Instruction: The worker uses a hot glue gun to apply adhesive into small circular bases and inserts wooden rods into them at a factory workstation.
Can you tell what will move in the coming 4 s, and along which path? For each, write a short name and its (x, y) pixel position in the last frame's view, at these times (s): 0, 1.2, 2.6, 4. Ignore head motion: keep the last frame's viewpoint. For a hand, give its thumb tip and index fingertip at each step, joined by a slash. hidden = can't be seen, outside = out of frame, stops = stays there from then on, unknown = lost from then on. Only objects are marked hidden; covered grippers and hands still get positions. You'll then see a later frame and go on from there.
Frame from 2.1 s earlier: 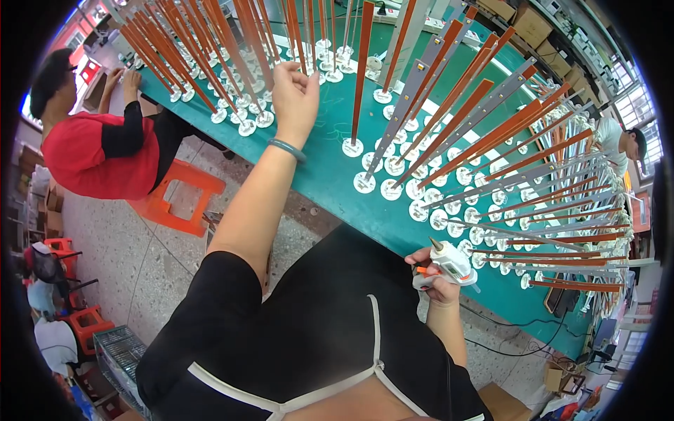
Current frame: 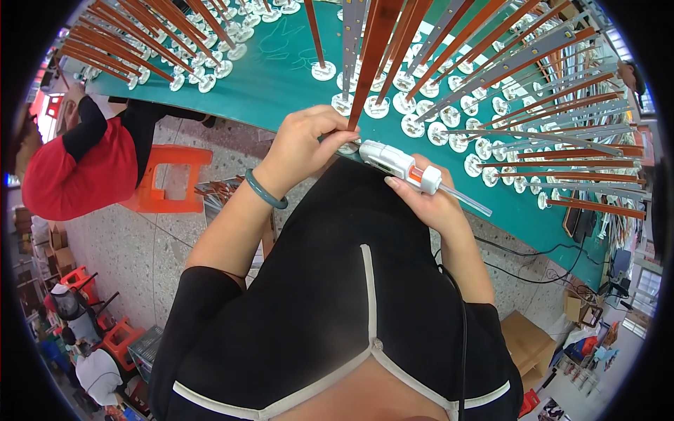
white hot glue gun: (398, 164) (398, 163) (396, 166) (453, 165)
brown and grey strip on round white base: (372, 58) (300, 80) (264, 95) outside
left hand: (353, 134)/(351, 129) (345, 139)/(352, 134) (342, 140)/(349, 135) (343, 19)/(341, 12)
right hand: (391, 182)/(402, 173) (392, 180)/(398, 167) (390, 185)/(401, 174) (455, 185)/(436, 174)

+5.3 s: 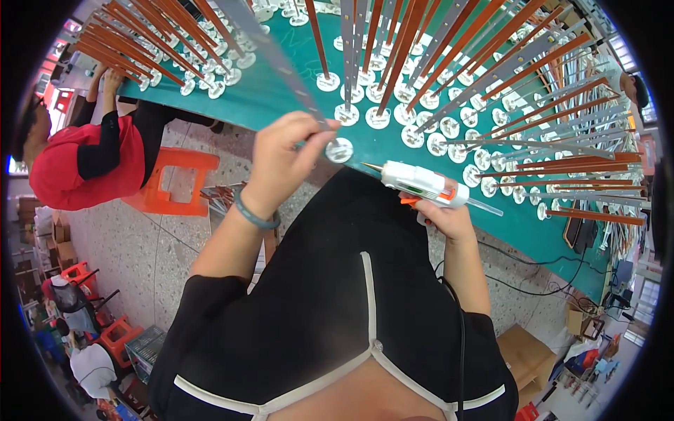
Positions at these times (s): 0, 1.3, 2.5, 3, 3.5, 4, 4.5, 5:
white hot glue gun: (421, 183) (397, 174) (392, 178) (390, 177) (390, 178) (391, 179) stops
brown and grey strip on round white base: (279, 65) (357, 70) (246, 161) (242, 139) (261, 102) (271, 81) (282, 70) (285, 74)
left hand: (324, 129)/(326, 125) (349, 135)/(351, 130) (330, 151)/(339, 149) (328, 147)/(339, 143) (337, 143)/(341, 137) (337, 139)/(338, 135) (334, 135)/(338, 135) (331, 131)/(335, 126)
right hand: (418, 201)/(413, 178) (389, 191)/(397, 179) (386, 196)/(398, 191) (385, 194)/(398, 189) (385, 196)/(400, 191) (385, 196)/(399, 191) (387, 198)/(399, 191) (383, 199)/(404, 198)

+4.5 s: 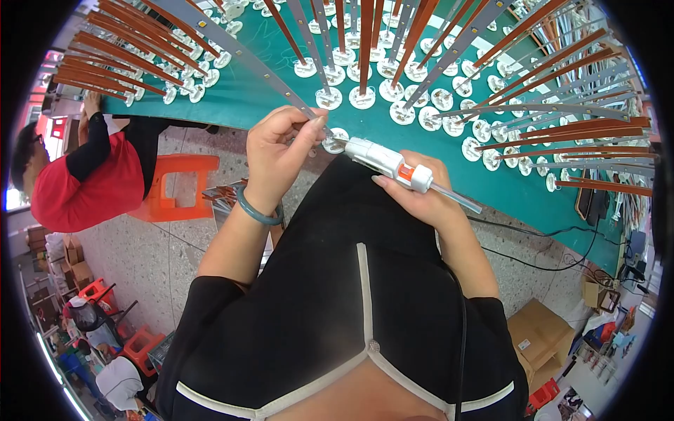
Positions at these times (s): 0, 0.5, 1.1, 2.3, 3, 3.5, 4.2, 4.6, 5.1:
white hot glue gun: (385, 162) (386, 165) (388, 165) (438, 157) stops
brown and grey strip on round white base: (251, 63) (254, 67) (252, 67) outside outside stops
left hand: (315, 122)/(320, 121) (311, 118)/(316, 112) (310, 118)/(312, 112) (299, 17)/(300, 11) (270, 6)/(269, 7) (285, 62)/(292, 48) (273, 52)/(275, 50) (177, 76)/(184, 74) (226, 242)/(226, 236)
right hand: (382, 180)/(394, 173) (377, 183)/(400, 179) (385, 181)/(394, 173) (435, 179)/(423, 173) stops

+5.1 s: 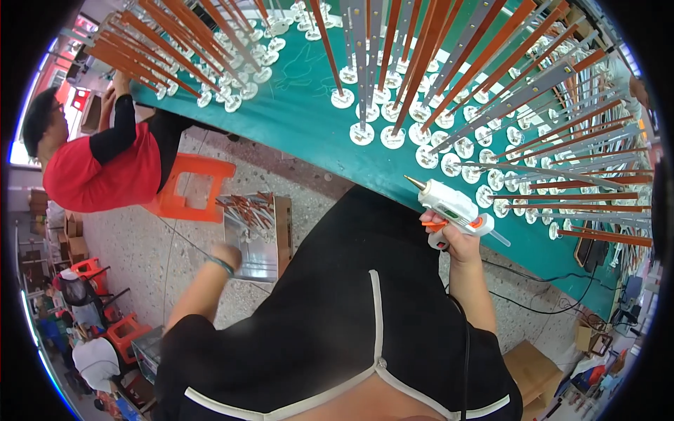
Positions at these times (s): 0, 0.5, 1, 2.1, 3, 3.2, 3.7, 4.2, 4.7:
white hot glue gun: (451, 205) (450, 207) (451, 207) (454, 200) (451, 202) (451, 201) (452, 201) (456, 198) (463, 194)
left hand: (241, 248)/(242, 242) (378, 162)/(382, 120) (324, 167)/(320, 166) (303, 216)/(305, 202) (301, 219)/(304, 203) (320, 218)/(316, 211) (352, 212)/(351, 202) (310, 220)/(326, 182) (132, 22)/(127, 1)
right hand: (444, 224)/(435, 214) (436, 225)/(434, 212) (441, 227)/(434, 214) (441, 218)/(436, 201) (439, 221)/(433, 205) (438, 223)/(433, 205) (441, 222)/(437, 204) (443, 216)/(438, 205) (449, 212)/(444, 202)

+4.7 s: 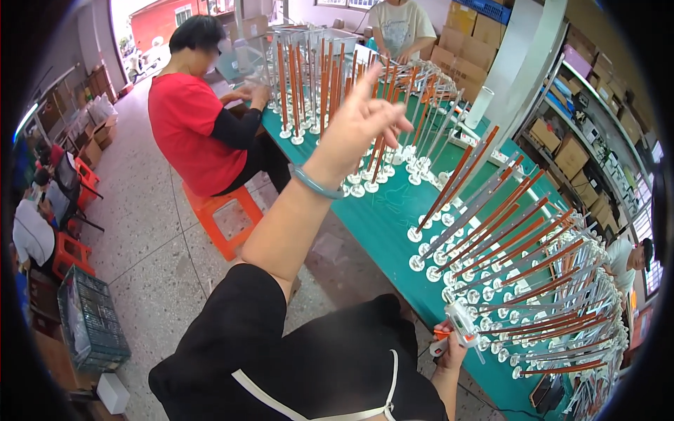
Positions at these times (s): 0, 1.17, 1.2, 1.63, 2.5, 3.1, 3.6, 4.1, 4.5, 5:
white hot glue gun: (462, 325) (444, 310) (443, 310) (438, 310) (427, 312) (417, 315) (428, 310) (424, 311) (455, 316) (448, 324)
left hand: (398, 108)/(378, 72) (447, 362)/(445, 371) (447, 363)/(445, 371) (447, 363)/(446, 370) (436, 407)/(434, 411) (436, 390)/(438, 391) (436, 375)/(441, 374) (446, 356)/(452, 352) (407, 324)/(408, 318) (385, 190)/(384, 174)
right hand: (449, 334)/(446, 328) (441, 330)/(446, 311) (438, 330)/(444, 311) (427, 322)/(433, 325) (414, 324)/(427, 323) (405, 326)/(420, 321) (413, 321)/(423, 315) (409, 321)/(420, 315) (440, 323)/(444, 311) (432, 331)/(439, 318)

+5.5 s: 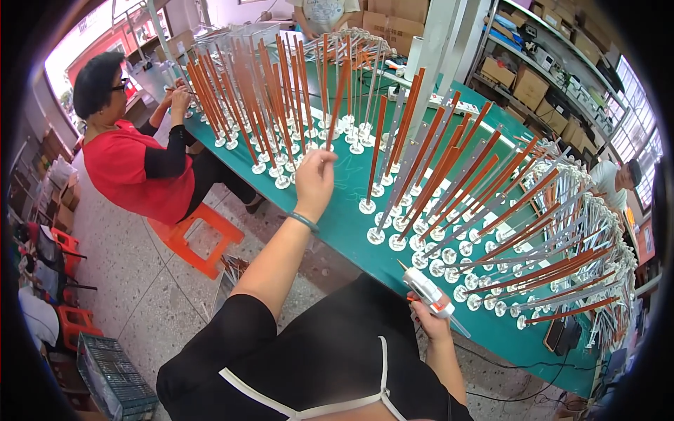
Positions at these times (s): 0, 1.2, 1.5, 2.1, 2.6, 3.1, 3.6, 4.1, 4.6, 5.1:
white hot glue gun: (427, 292) (424, 292) (426, 291) (426, 288) (408, 289) (398, 280) (397, 280) (401, 278) (403, 280) (397, 278)
brown and grey strip on round white base: (337, 111) (366, 173) (371, 178) (377, 181) (391, 207) (391, 207) (391, 207) (390, 205) (377, 203) (383, 200)
left hand: (329, 160)/(329, 156) (357, 219)/(356, 217) (358, 219)/(355, 218) (367, 227)/(367, 223) (372, 249)/(372, 245) stops
right hand: (412, 302)/(416, 287) (409, 304)/(411, 294) (410, 304)/(412, 293) (409, 299)/(413, 289) (398, 301)/(402, 292) (389, 291)/(396, 284) (388, 291)/(394, 281) (390, 289)/(397, 285) (392, 290)/(399, 287) (389, 288)/(396, 282)

